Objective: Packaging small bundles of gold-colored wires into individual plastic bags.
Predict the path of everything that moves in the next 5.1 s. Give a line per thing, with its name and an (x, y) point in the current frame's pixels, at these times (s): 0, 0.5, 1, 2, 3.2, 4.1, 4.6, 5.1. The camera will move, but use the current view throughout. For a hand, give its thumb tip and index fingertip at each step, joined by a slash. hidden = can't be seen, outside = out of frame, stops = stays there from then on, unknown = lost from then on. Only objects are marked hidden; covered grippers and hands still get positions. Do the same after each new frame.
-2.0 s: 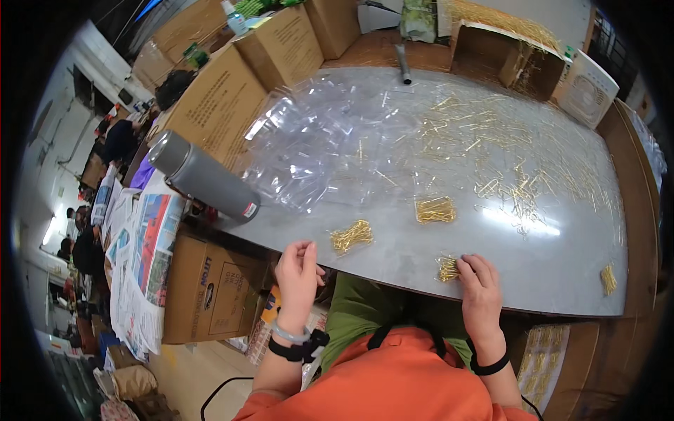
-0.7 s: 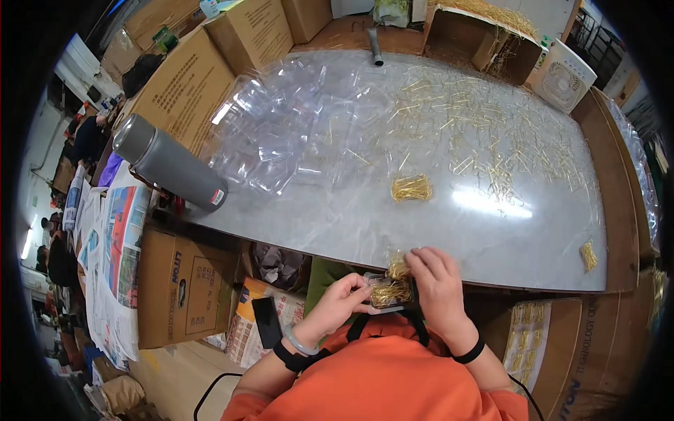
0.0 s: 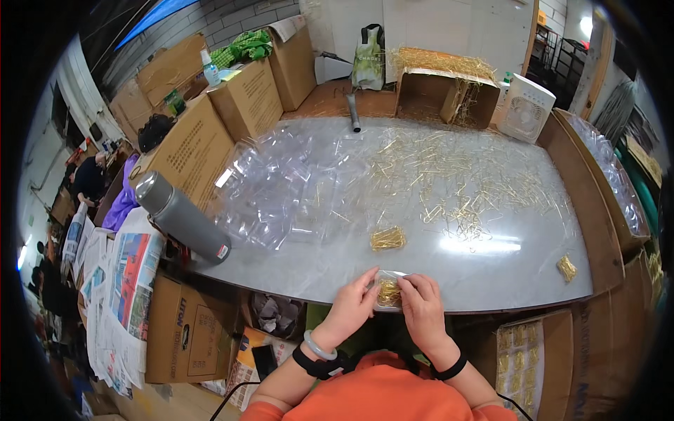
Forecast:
clear plastic pack of gold wires: (389, 293) (389, 297) (409, 292) (405, 296) (407, 297) (404, 300) (397, 287) (347, 263)
left hand: (376, 290)/(377, 275) (376, 289)/(383, 275) (398, 308)/(400, 282) (397, 311)/(400, 284) (396, 313)/(398, 287) (399, 315)/(400, 281) (398, 307)/(386, 263) (446, 371)/(457, 333)
right hand: (403, 296)/(401, 281) (405, 298)/(400, 283) (414, 308)/(424, 280) (413, 314)/(418, 294) (414, 285)/(419, 270) (409, 306)/(413, 285) (429, 301)/(435, 270) (514, 244)/(501, 234)

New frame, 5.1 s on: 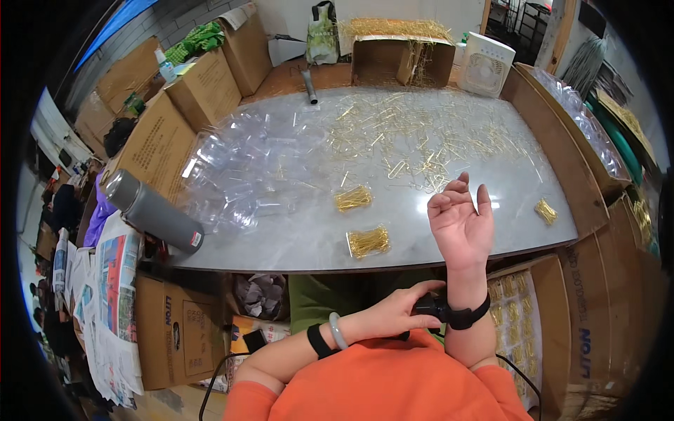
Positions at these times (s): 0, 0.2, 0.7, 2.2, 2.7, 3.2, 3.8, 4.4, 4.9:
small bunch of gold wires: hidden hidden (438, 178) (420, 203) (424, 212) (406, 230) (398, 240) (406, 243) (405, 247)
left hand: (435, 325)/(440, 284) (439, 334)/(445, 308) (378, 275)/(370, 247) (330, 265)/(324, 238) (397, 269)/(391, 238) (391, 262)/(385, 227) (392, 266)/(388, 224) (389, 256)/(400, 222) (398, 261)/(400, 234)
right hand: (482, 185)/(467, 175) (431, 204)/(430, 189) (432, 204)/(440, 183) (413, 240)/(410, 221) (425, 243)/(421, 229) (417, 249)/(427, 223) (419, 247)/(418, 222) (407, 256)/(408, 228) (410, 259)/(409, 236)

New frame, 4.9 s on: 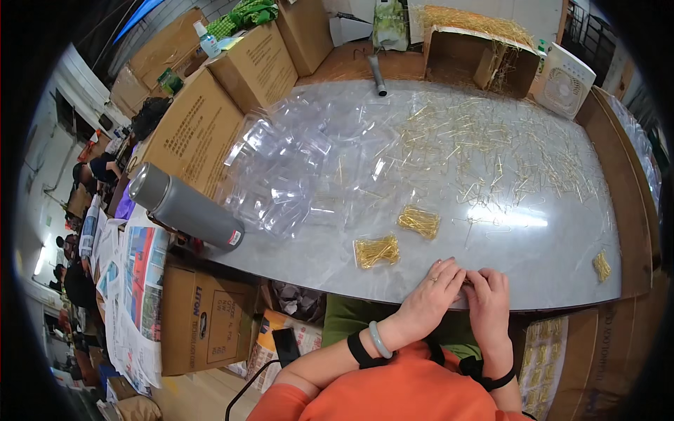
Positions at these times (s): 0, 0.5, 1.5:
left hand: (454, 297)/(463, 269) (440, 294)/(460, 269) (432, 294)/(429, 287)

